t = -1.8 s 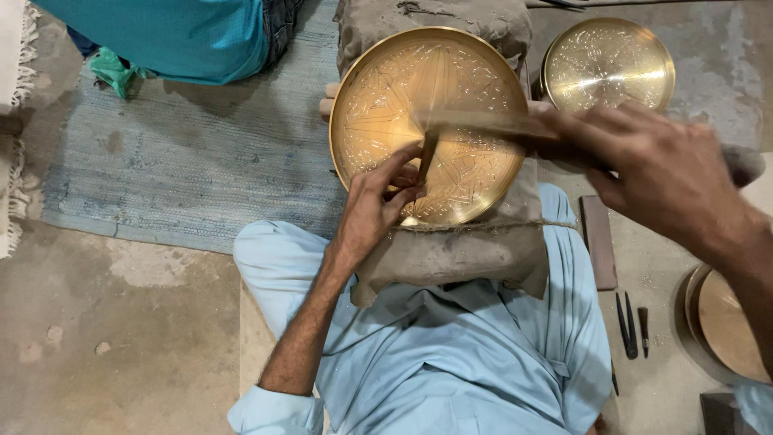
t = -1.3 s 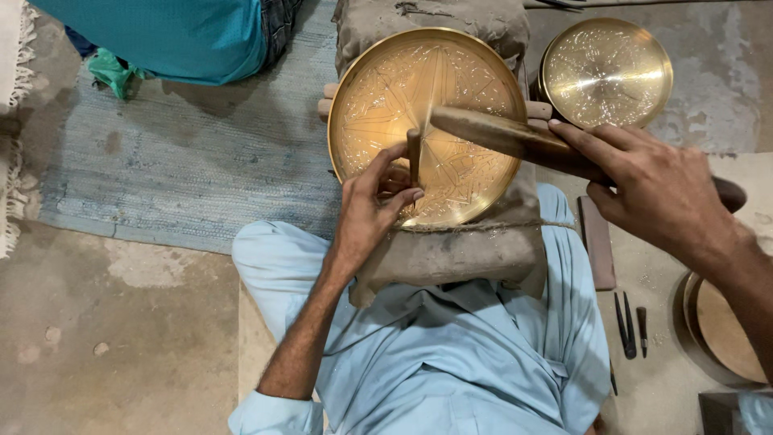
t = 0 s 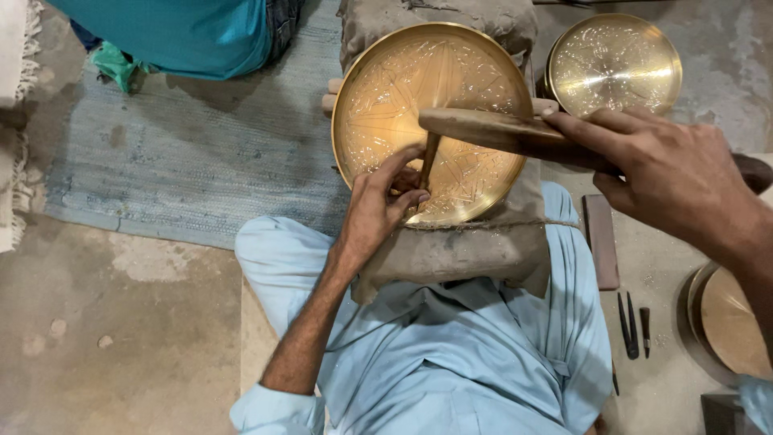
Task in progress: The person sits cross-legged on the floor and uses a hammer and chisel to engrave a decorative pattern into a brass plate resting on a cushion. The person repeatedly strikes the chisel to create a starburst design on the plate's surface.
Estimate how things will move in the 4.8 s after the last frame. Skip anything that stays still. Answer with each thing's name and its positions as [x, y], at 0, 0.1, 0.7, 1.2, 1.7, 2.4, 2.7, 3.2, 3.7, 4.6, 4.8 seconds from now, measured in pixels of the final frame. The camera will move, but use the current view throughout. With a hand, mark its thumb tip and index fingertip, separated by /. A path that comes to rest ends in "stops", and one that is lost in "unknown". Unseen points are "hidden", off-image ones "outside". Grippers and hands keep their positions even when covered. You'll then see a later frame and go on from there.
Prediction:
long wooden mallet stick: [592, 145] [579, 130] [594, 178] [578, 169] [575, 162] [582, 172] [570, 187] [574, 235] [581, 215] [576, 198] [573, 168]
small engraving chisel: [428, 164] [426, 163] [424, 162] [438, 175] [425, 167] [430, 169] [439, 178] [429, 175] [435, 171] [440, 175] [427, 169]
left hand: [428, 194]/[423, 146] [426, 195]/[422, 148] [426, 193]/[424, 142] [427, 201]/[440, 156] [422, 195]/[425, 148] [428, 198]/[430, 147] [431, 203]/[443, 160] [425, 197]/[448, 162] [426, 200]/[433, 154] [427, 201]/[442, 159] [424, 194]/[428, 149]
right hand: [608, 175]/[564, 120] [597, 171]/[577, 106] [613, 213]/[590, 145] [603, 211]/[593, 146] [600, 201]/[584, 135] [601, 206]/[576, 140] [589, 228]/[584, 162] [586, 268]/[590, 205] [593, 248]/[576, 186] [588, 240]/[579, 174] [580, 214]/[574, 142]

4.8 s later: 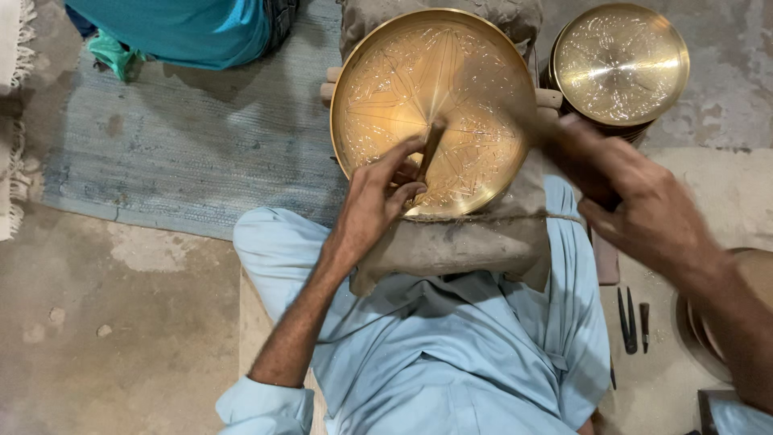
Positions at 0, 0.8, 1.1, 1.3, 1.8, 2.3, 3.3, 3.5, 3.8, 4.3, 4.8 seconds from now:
long wooden mallet stick: [575, 160] [581, 140] [588, 149] [597, 192] [642, 247] [601, 156] [492, 63] [526, 70] [558, 94] [562, 90] [580, 137]
small engraving chisel: [426, 158] [418, 153] [440, 167] [407, 145] [366, 137] [383, 136] [393, 132] [399, 129] [411, 134] [402, 129] [438, 137]
left hand: [424, 184]/[428, 138] [416, 180]/[417, 136] [426, 194]/[442, 152] [410, 171]/[416, 126] [387, 157]/[349, 121] [400, 150]/[374, 118] [409, 150]/[387, 117] [409, 150]/[392, 113] [415, 158]/[409, 117] [414, 151]/[399, 116] [427, 157]/[445, 120]
right hand: [581, 206]/[577, 132] [597, 168]/[570, 106] [582, 200]/[608, 119] [605, 235]/[614, 165] [549, 262]/[562, 249] [588, 212]/[619, 141] [528, 102]/[480, 36] [558, 109]/[517, 48] [568, 134]/[534, 50] [565, 114]/[518, 61] [597, 170]/[578, 105]

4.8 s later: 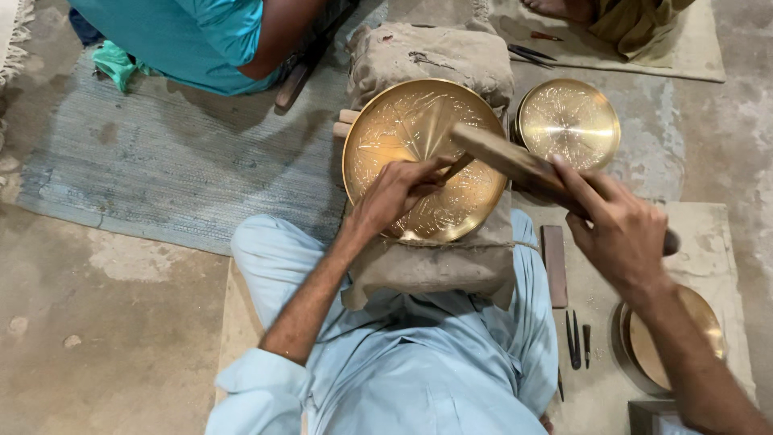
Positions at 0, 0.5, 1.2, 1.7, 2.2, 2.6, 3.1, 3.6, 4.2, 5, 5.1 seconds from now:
long wooden mallet stick: [560, 186] [551, 230] [543, 203] [555, 166] [558, 125] [530, 112] [492, 108] [478, 112] [568, 159] [559, 158] [576, 133]
small engraving chisel: [448, 174] [466, 194] [433, 169] [417, 157] [414, 159] [410, 157] [398, 163] [398, 174] [439, 157] stops
left hand: [437, 189]/[457, 161] [445, 201]/[475, 184] [433, 182]/[453, 161] [423, 178]/[414, 147] [419, 176]/[414, 150] [420, 175]/[406, 149] [411, 177]/[392, 155] [413, 181]/[395, 166] [426, 182]/[436, 144] stops
right hand: [570, 212]/[561, 162] [553, 254]/[573, 216] [553, 239]/[561, 188] [562, 191]/[547, 144] [558, 142]/[529, 104] [532, 135]/[500, 83] [515, 127]/[469, 78] [509, 137]/[468, 91] [575, 182]/[554, 137] [572, 179]/[555, 136] [570, 169]/[565, 120]

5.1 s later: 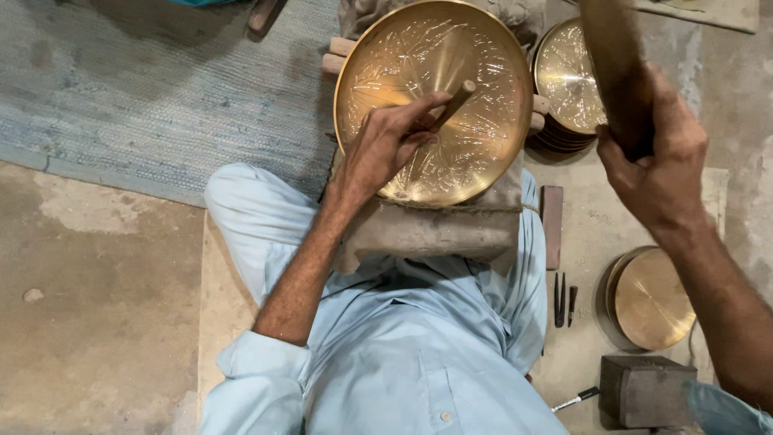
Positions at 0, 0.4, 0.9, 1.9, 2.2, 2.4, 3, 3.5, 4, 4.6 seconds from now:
long wooden mallet stick: [626, 91] [593, 106] [595, 95] [565, 43] [501, 45] [491, 55] [524, 71] [505, 55] [520, 52] [576, 64]
small engraving chisel: [448, 110] [443, 109] [433, 112] [395, 119] [389, 130] [388, 132] [391, 133] [388, 129] [392, 125] [412, 115]
left hand: [433, 137]/[448, 91] [429, 135]/[442, 95] [425, 132]/[437, 96] [409, 137]/[380, 105] [408, 137]/[384, 122] [407, 138]/[381, 123] [411, 141]/[381, 121] [409, 133]/[388, 120] [412, 131]/[386, 112] [422, 131]/[412, 101]
right hand: [605, 134]/[618, 74] [601, 125]/[589, 77] [605, 112]/[602, 62] [551, 64]/[535, 30] [543, 69]/[505, 27] [520, 61]/[477, 32] [538, 86]/[490, 29] [531, 60]/[480, 24] [533, 66]/[479, 33] [568, 86]/[537, 42]

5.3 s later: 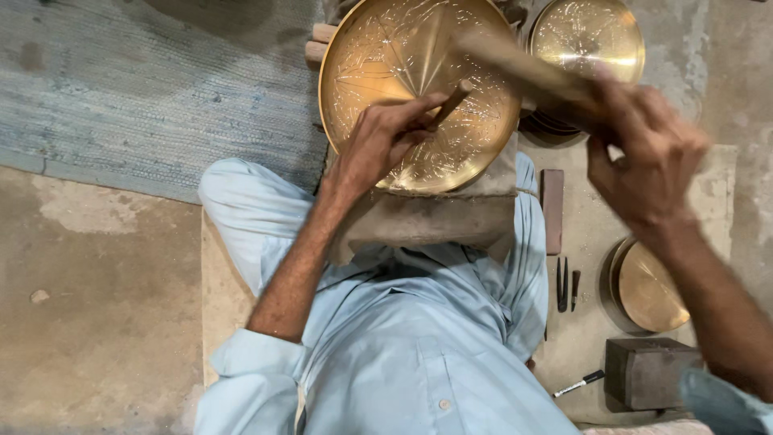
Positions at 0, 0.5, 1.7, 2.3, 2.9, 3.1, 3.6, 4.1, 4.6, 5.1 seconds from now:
long wooden mallet stick: [582, 101] [571, 140] [585, 66] [579, 105] [604, 161] [562, 173] [563, 162] [542, 100] [534, 60] [583, 97]
small engraving chisel: [446, 110] [437, 92] [422, 90] [427, 91] [462, 127] [461, 129] [396, 98] [397, 101] [402, 104] [433, 106]
left hand: [426, 136]/[441, 95] [419, 120]/[443, 81] [420, 121]/[419, 78] [423, 123]/[423, 80] [434, 138]/[469, 115] [434, 143]/[467, 118] [409, 126]/[392, 84] [408, 124]/[387, 86] [412, 128]/[396, 88] [417, 134]/[429, 92]
right hand: [597, 117]/[610, 73] [588, 173]/[586, 116] [582, 95]/[579, 48] [588, 122]/[586, 68] [564, 187]/[591, 163] [550, 195]/[575, 171] [555, 192]/[578, 138] [549, 138]/[556, 72] [554, 91]/[522, 26] [575, 116]/[573, 59]

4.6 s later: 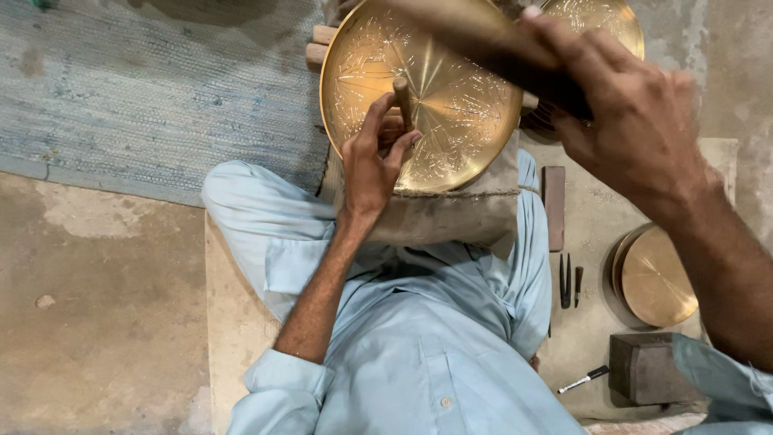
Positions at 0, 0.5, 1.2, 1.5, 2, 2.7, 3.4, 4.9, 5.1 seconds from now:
long wooden mallet stick: [541, 66] [590, 102] [573, 107] [574, 103] [582, 97] [597, 78] [563, 58] [519, 55] [522, 57]
small engraving chisel: [406, 109] [437, 110] [437, 112] [431, 113] [410, 104] [419, 104] [406, 102] [385, 118] [383, 124]
left hand: [416, 133]/[399, 93] [421, 138]/[433, 97] [418, 139]/[433, 98] [417, 136]/[425, 95] [411, 131]/[407, 90] [409, 129]/[414, 88] [412, 130]/[397, 86] [395, 136]/[374, 103] [396, 134]/[372, 110]
right hand: [561, 97]/[529, 33] [581, 120]/[580, 65] [577, 123]/[576, 63] [582, 122]/[573, 87] [587, 134]/[590, 67] [592, 121]/[591, 44] [578, 91]/[561, 23] [542, 79]/[485, 20] [513, 65]/[460, 28]

